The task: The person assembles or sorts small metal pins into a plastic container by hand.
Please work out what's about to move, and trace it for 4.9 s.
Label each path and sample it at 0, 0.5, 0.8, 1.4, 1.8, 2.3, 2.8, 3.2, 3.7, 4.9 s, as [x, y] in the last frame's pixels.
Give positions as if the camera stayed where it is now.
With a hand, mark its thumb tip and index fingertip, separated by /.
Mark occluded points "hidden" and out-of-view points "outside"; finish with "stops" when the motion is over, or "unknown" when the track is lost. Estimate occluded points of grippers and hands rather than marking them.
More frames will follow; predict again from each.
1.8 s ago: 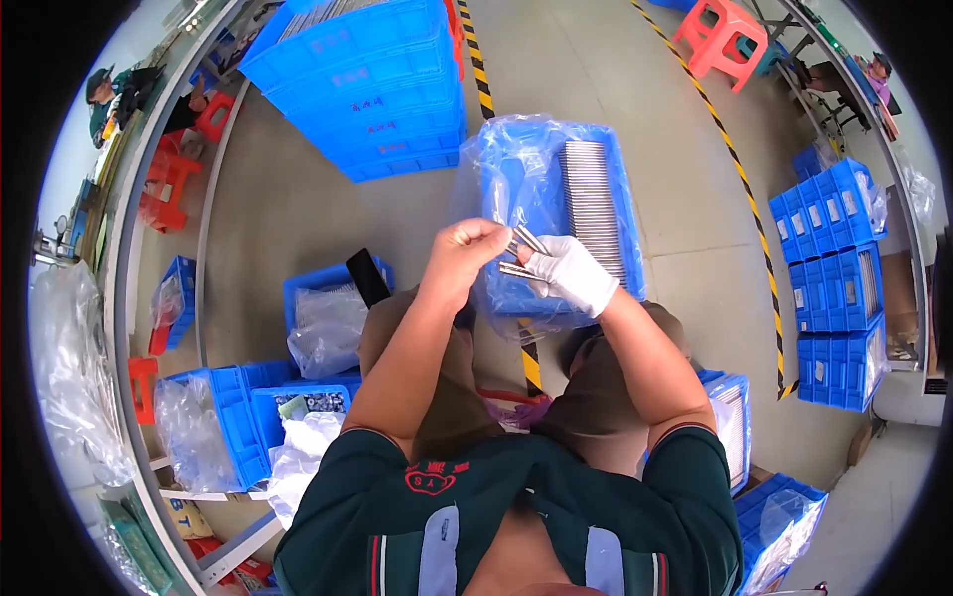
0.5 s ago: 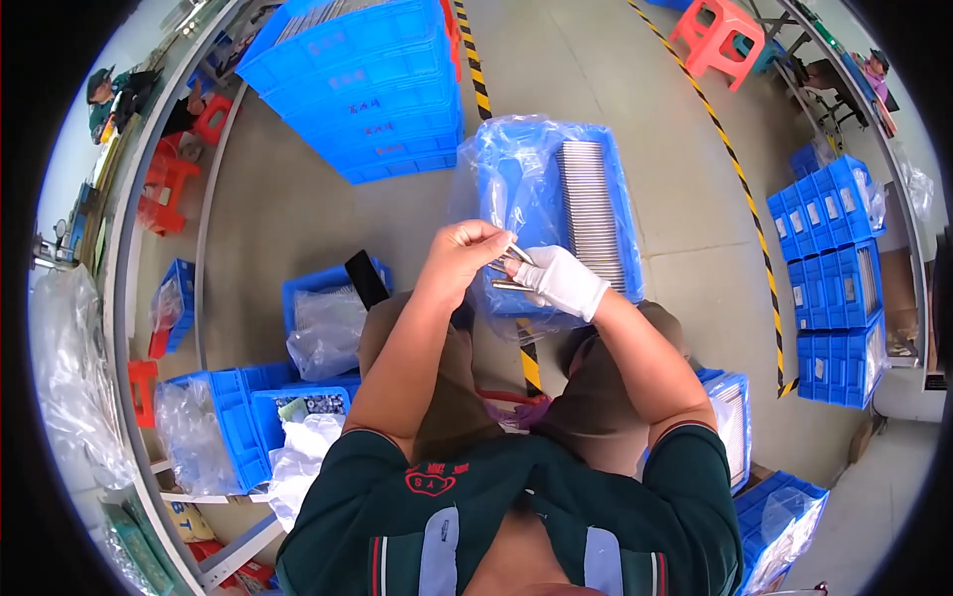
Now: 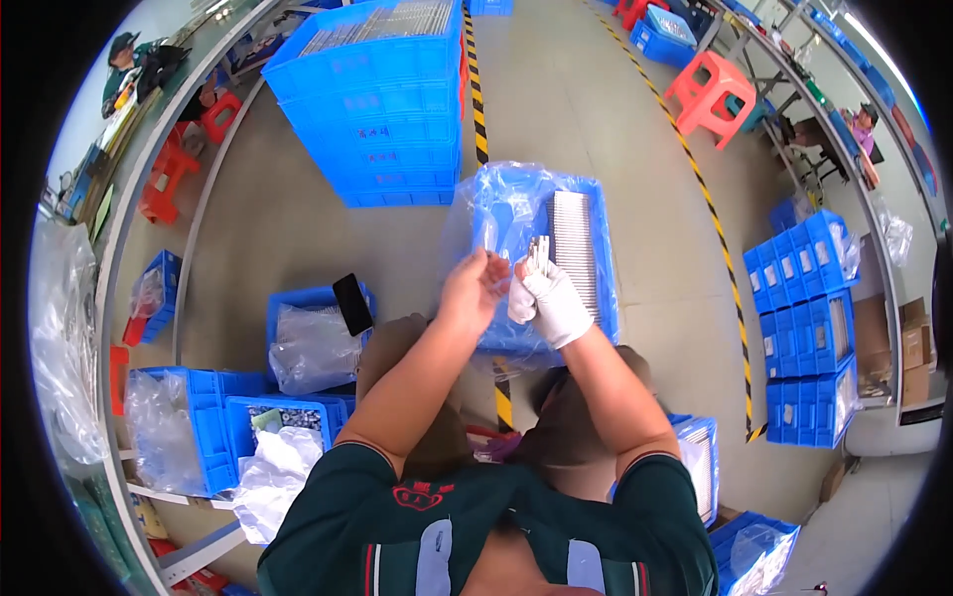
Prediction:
bunch of metal pins: [541, 256] [533, 292] [533, 277] [508, 292] [538, 265] [533, 266] [531, 263] [525, 263] [527, 268] [519, 290]
left hand: [479, 249]/[495, 256] [527, 261]/[540, 262] [519, 263]/[525, 270] [507, 247]/[503, 254] [494, 244]/[505, 261] [486, 243]/[499, 256] [494, 253]/[501, 262] [489, 249]/[496, 255] [503, 260]/[507, 264] [495, 264]/[501, 267]
right hand: [522, 264]/[521, 281] [547, 236]/[538, 243] [553, 241]/[535, 257] [508, 296]/[500, 312] [539, 271]/[530, 283] [533, 272]/[534, 282] [533, 270]/[538, 273] [529, 273]/[537, 276] [528, 276]/[541, 280] [521, 284]/[523, 307]

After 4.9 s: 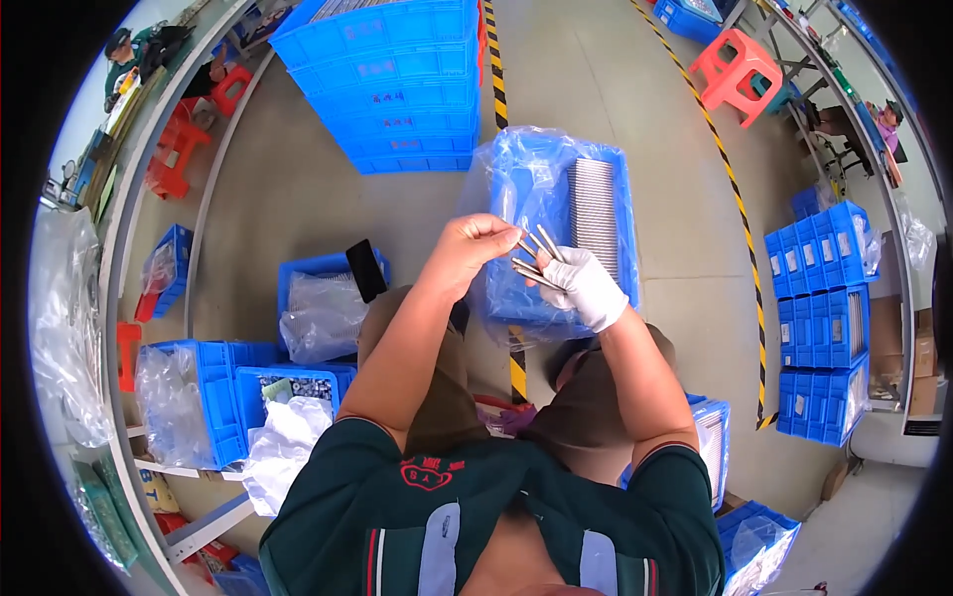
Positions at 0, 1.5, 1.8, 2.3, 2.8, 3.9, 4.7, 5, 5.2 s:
bunch of metal pins: [538, 259] [525, 277] [521, 279] [564, 243] [597, 269] hidden hidden hidden hidden
left hand: [512, 231]/[518, 235] [520, 241]/[525, 247] [524, 228]/[531, 240] [516, 216]/[526, 231] [523, 220]/[532, 237] [523, 215]/[533, 235] [492, 218]/[498, 232] [509, 206]/[513, 218] [513, 208]/[515, 222]
right hand: [540, 253]/[540, 277] [523, 270]/[520, 292] [521, 297]/[518, 301] [554, 255]/[555, 254] [603, 273]/[601, 266] [609, 257]/[609, 261] [559, 289]/[561, 277] [616, 248]/[617, 244] [702, 386]/[710, 378]

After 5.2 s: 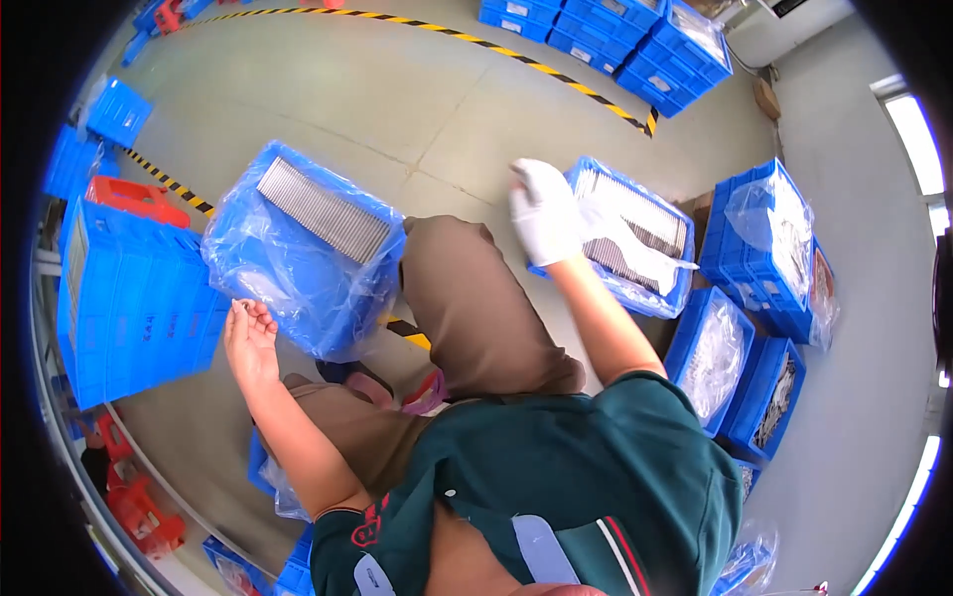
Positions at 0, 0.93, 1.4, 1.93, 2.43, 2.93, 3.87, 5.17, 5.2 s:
bunch of metal pins: hidden hidden hidden hidden [493, 144] [284, 265] [276, 283] [272, 310] [272, 310]
left hand: [234, 302]/[248, 304] [264, 304]/[276, 308] [268, 294]/[282, 299] [275, 272]/[291, 278] [259, 278]/[279, 284] [248, 299]/[266, 297] [251, 301]/[262, 297] [257, 315]/[267, 313] [255, 315]/[265, 312]
right hand: [515, 191]/[513, 178] [580, 227]/[584, 225] [586, 223]/[589, 222] [629, 229]/[625, 225] [490, 153]/[490, 159] [289, 275]/[296, 277] [282, 287]/[291, 279] [272, 313]/[289, 321] [272, 312]/[289, 321]

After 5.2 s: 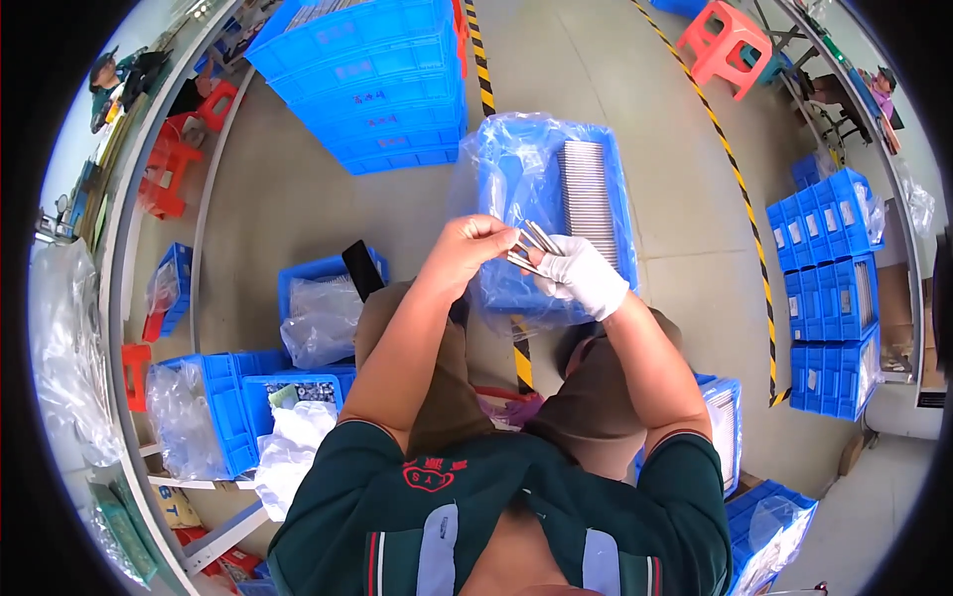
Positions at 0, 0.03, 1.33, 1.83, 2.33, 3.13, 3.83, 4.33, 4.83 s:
bunch of metal pins: [532, 249] [532, 248] [528, 257] [522, 273] [550, 212] [540, 241] [525, 235] [550, 232] [550, 228]
left hand: [512, 233]/[515, 239] [510, 230]/[514, 237] [513, 233]/[515, 238] [513, 234]/[516, 242] [487, 206]/[501, 214] [537, 222]/[551, 226] [491, 191]/[491, 202] [506, 213]/[515, 229] [519, 228]/[522, 236]
right hand: [533, 252]/[529, 270] [533, 251]/[529, 270] [526, 248]/[525, 278] [518, 264]/[517, 291] [537, 225]/[530, 238] [556, 197]/[543, 216] [529, 242]/[517, 260] [549, 242]/[550, 253] [548, 239]/[556, 240]

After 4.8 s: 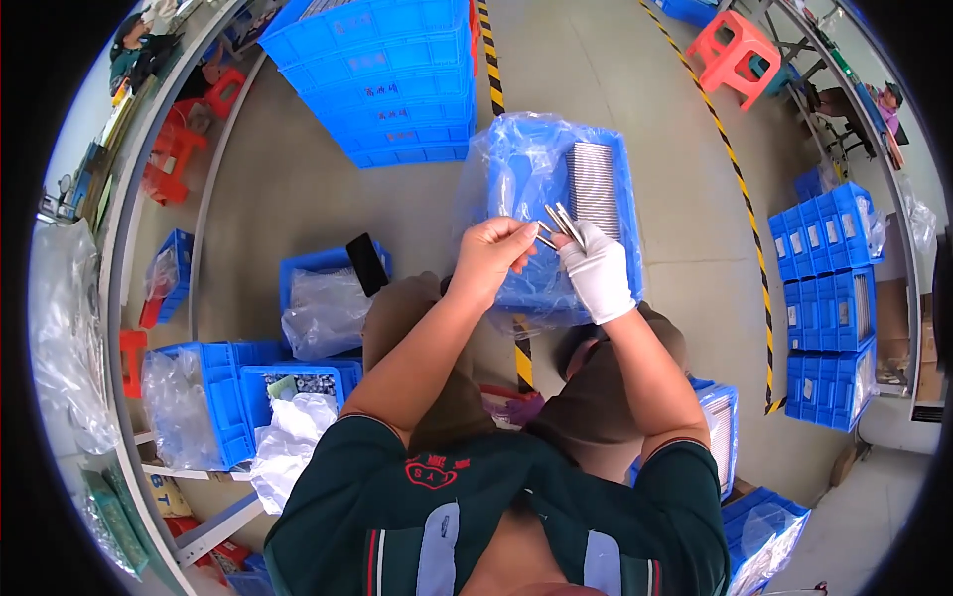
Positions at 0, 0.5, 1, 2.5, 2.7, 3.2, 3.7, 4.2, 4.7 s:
bunch of metal pins: [560, 228] [543, 234] [541, 241] [528, 263] [531, 263] [527, 266] [526, 267] [531, 295] [597, 234]
left hand: [529, 226]/[532, 235] [521, 221]/[524, 229] [512, 210]/[517, 220] [515, 221]/[520, 226] [521, 230]/[523, 235] [518, 226]/[522, 232] [504, 211]/[511, 216] [544, 233]/[550, 248] [525, 213]/[536, 232]
right hand: [557, 238]/[565, 240] [545, 243]/[553, 246] [543, 248]/[551, 261] [534, 257]/[533, 283] [534, 257]/[530, 285] [529, 260]/[529, 288] [527, 266]/[529, 288] [513, 299]/[518, 305] [591, 233]/[593, 227]

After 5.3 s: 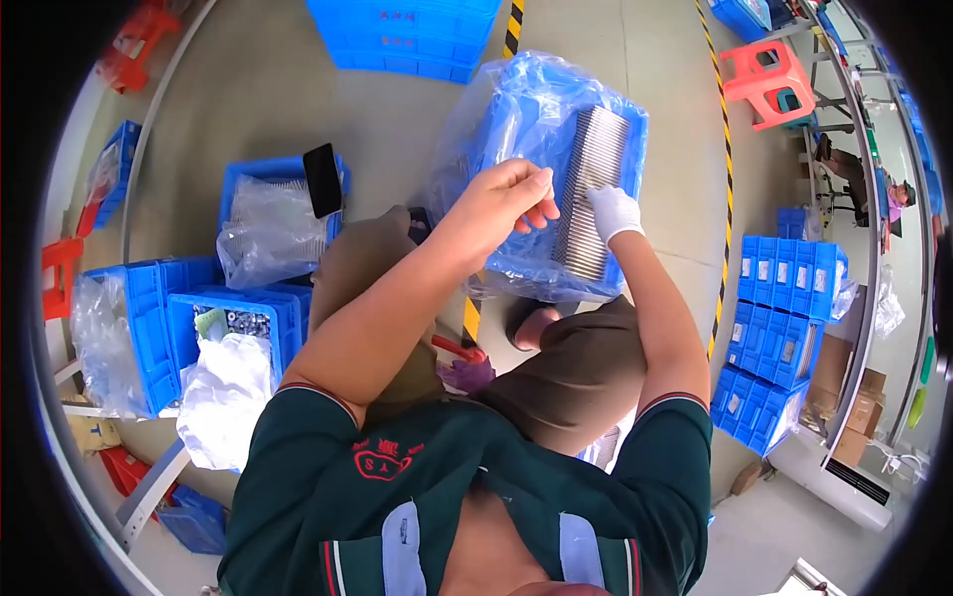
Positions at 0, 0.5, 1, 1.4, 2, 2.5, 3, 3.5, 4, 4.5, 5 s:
bunch of metal pins: hidden hidden hidden hidden hidden hidden hidden hidden hidden [704, 353] [576, 191]
left hand: [547, 175]/[550, 197] [547, 174]/[550, 196] [541, 176]/[545, 197] [532, 172]/[535, 188] [526, 158]/[522, 172] [501, 156]/[495, 170] [496, 164]/[489, 179] [512, 168]/[504, 184] [519, 171]/[515, 182] [561, 138]/[558, 157] [518, 126]/[530, 144]
right hand: [602, 201]/[598, 201] [604, 198]/[601, 201] [571, 200]/[571, 188] [561, 205]/[564, 198] [601, 438]/[602, 430] [585, 430]/[582, 434] [598, 419]/[606, 417] [609, 439]/[615, 432] [591, 434]/[591, 433] [697, 356]/[679, 351] [582, 192]/[558, 198]

